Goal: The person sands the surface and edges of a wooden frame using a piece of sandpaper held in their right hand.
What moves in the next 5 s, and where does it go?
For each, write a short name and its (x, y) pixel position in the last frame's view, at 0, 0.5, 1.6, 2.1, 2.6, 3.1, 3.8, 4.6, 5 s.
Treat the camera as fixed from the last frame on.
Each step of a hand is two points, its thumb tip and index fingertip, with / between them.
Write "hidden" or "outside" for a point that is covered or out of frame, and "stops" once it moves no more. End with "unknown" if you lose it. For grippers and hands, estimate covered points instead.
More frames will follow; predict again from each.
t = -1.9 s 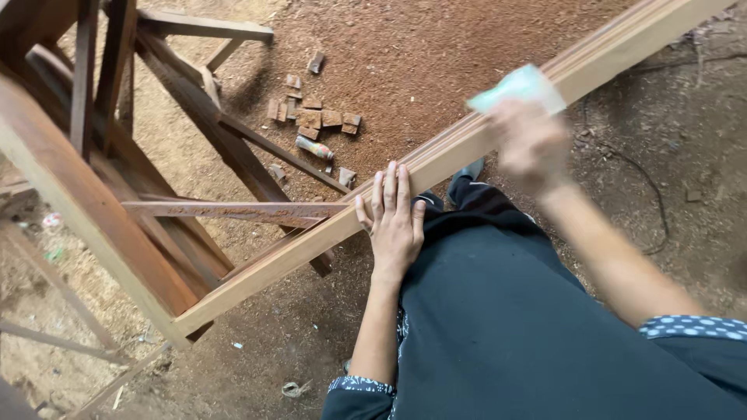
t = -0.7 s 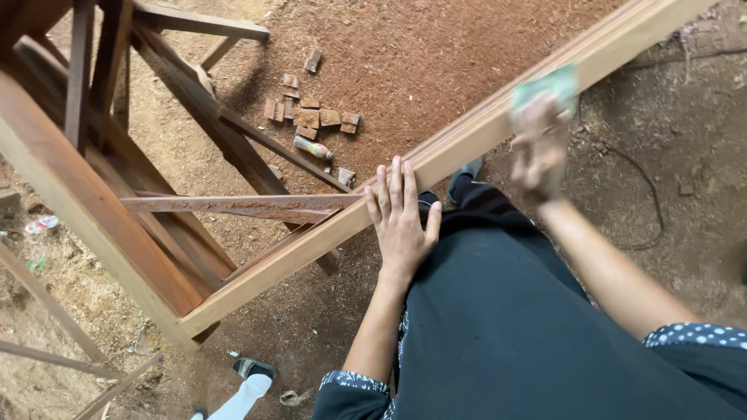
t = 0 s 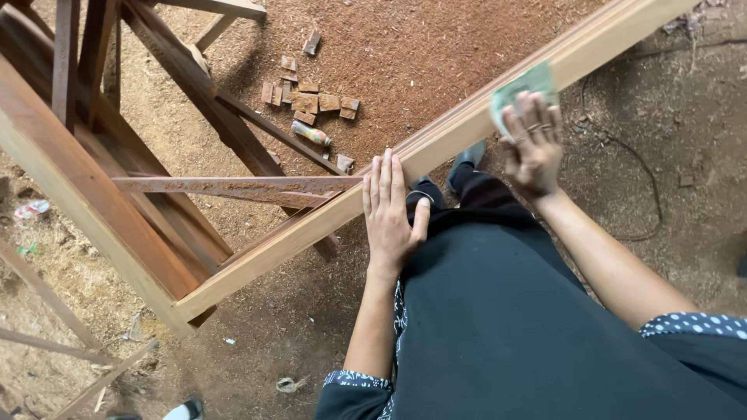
green and white sandpaper piece: (524, 99) (520, 90) outside outside outside outside outside outside outside
left hand: (425, 199)/(393, 157) (474, 192)/(447, 143) (543, 143)/(502, 98) (574, 111)/(539, 56) (593, 79)/(568, 40) (644, 67)/(615, 17) (628, 80)/(619, 14) (623, 95)/(620, 23) (627, 93)/(623, 20)
right hand: (498, 138)/(496, 112) (505, 130)/(501, 104) (629, 20)/(608, 6) (635, 31)/(613, 14) outside outside outside outside outside

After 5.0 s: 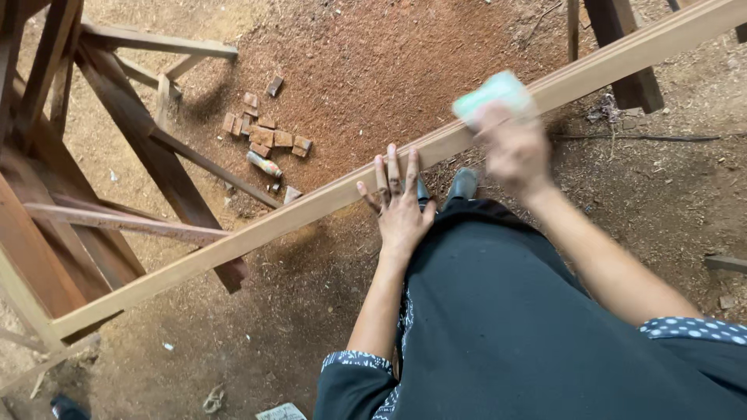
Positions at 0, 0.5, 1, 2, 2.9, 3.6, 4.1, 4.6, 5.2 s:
green and white sandpaper piece: (494, 102) (479, 121) (563, 69) (522, 101) (524, 106) (555, 86) (529, 83) (490, 110) (481, 128)
left hand: (433, 203)/(411, 152) (438, 193)/(417, 150) (442, 192)/(419, 145) (486, 180)/(463, 132) (506, 166)/(482, 119) (466, 180)/(441, 136) (463, 168)/(444, 126) (462, 173)/(443, 133) (466, 172)/(444, 135)
right hand: (475, 136)/(470, 131) (486, 147)/(477, 128) (545, 91)/(542, 78) (518, 134)/(519, 106) (527, 141)/(518, 114) (524, 120)/(517, 92) (505, 130)/(492, 115) (488, 141)/(479, 117) (473, 152)/(468, 128)

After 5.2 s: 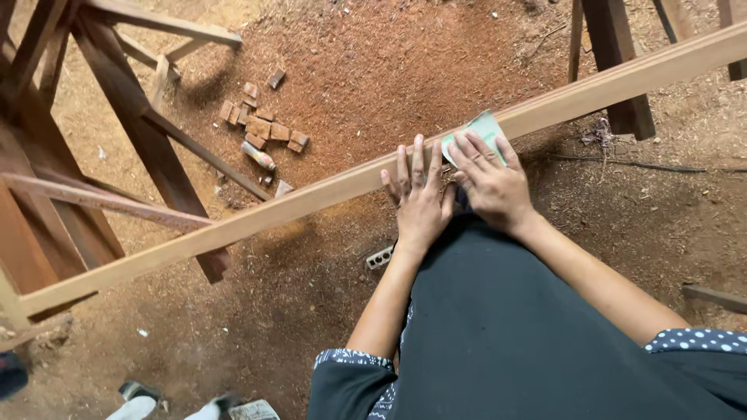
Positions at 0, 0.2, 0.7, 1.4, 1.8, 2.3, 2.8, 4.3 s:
green and white sandpaper piece: (474, 140) (515, 113) (515, 104) (568, 94) (584, 76) (612, 86) (691, 42) outside
left hand: (456, 182)/(438, 143) (457, 181)/(439, 145) (458, 181)/(440, 144) (464, 180)/(444, 142) (512, 156)/(494, 115) (559, 157)/(540, 107) (613, 138)/(603, 76) (706, 111)/(706, 45)
right hand: (464, 163)/(462, 139) (484, 146)/(485, 121) (496, 131)/(491, 108) (531, 118)/(523, 112) (550, 110)/(542, 90) (605, 112)/(600, 94) (656, 82)/(653, 53) outside/(744, 30)

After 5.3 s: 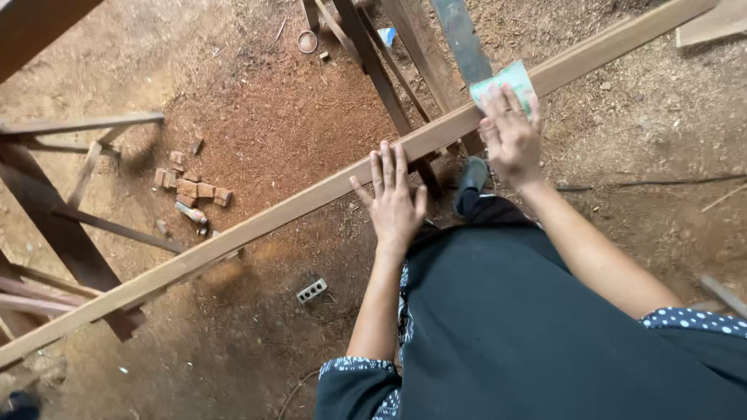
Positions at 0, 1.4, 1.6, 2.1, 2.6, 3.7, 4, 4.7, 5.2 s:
green and white sandpaper piece: (503, 93) (551, 76) (547, 88) (642, 25) (622, 20) (583, 54) (483, 100) (414, 140) (401, 134)
left hand: (425, 190)/(397, 150) (497, 161)/(473, 109) (498, 167)/(480, 114) (537, 149)/(518, 95) (569, 124)/(552, 69) (442, 184)/(413, 143) (434, 187)/(404, 143) (384, 203)/(344, 166) (333, 237)/(299, 198)
right hand: (483, 125)/(481, 102) (529, 111)/(526, 84) (538, 117)/(527, 99) (627, 72)/(611, 64) (618, 57)/(603, 36) (564, 81)/(564, 54) (486, 127)/(471, 115) (418, 168)/(406, 151) (389, 159)/(390, 132)

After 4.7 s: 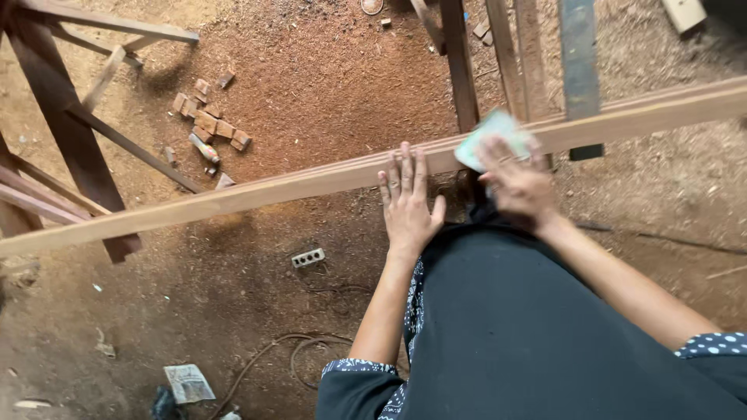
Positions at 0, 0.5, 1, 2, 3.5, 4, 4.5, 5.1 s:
green and white sandpaper piece: (493, 142) (487, 133) (401, 168) (361, 164) (282, 186) (263, 182) (251, 176) (210, 196)
left hand: (440, 198)/(414, 150) (379, 220)/(357, 171) (363, 228)/(333, 185) (279, 235)/(261, 196) (265, 229)/(233, 191) (243, 227)/(203, 191) (207, 239)/(171, 205) (202, 237)/(167, 202)
right hand: (488, 173)/(480, 151) (464, 156)/(473, 128) (390, 199)/(387, 176) (349, 186)/(360, 164) (277, 211)/(270, 188) (261, 211)/(252, 190) (243, 193)/(248, 173) (209, 221)/(202, 201)

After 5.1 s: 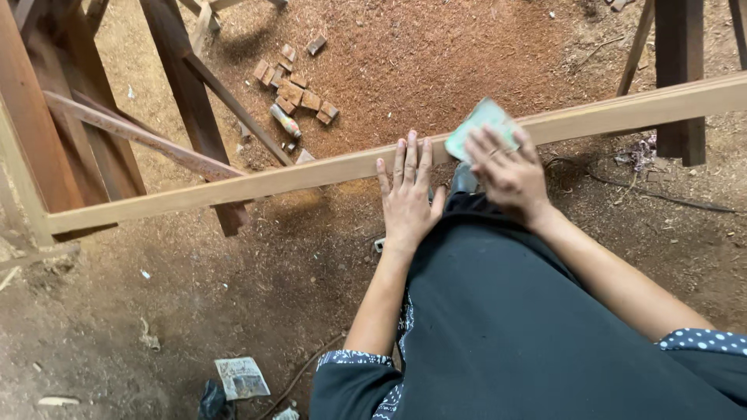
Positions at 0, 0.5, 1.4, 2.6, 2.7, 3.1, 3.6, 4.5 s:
green and white sandpaper piece: (482, 132) (432, 129) (390, 138) (368, 139) (327, 170) (347, 145) (271, 171) (240, 164)
left hand: (442, 188)/(427, 139) (397, 197)/(372, 147) (333, 211)/(302, 163) (322, 208)/(280, 168) (311, 206)/(269, 167) (282, 216)/(240, 175) (249, 223)/(222, 178) (222, 219)/(182, 181)
right hand: (472, 164)/(467, 140) (418, 165)/(416, 140) (380, 162)/(381, 140) (354, 167)/(352, 148) (327, 207)/(317, 186) (336, 178)/(342, 160) (267, 201)/(262, 185) (238, 192)/(229, 171)

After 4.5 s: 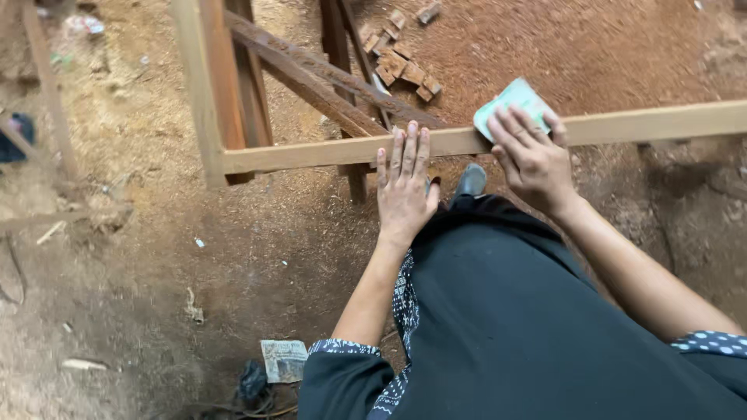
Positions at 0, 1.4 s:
green and white sandpaper piece: (514, 112) (397, 133)
left hand: (434, 182)/(423, 129) (382, 189)/(355, 139)
right hand: (495, 146)/(492, 120) (381, 168)/(383, 143)

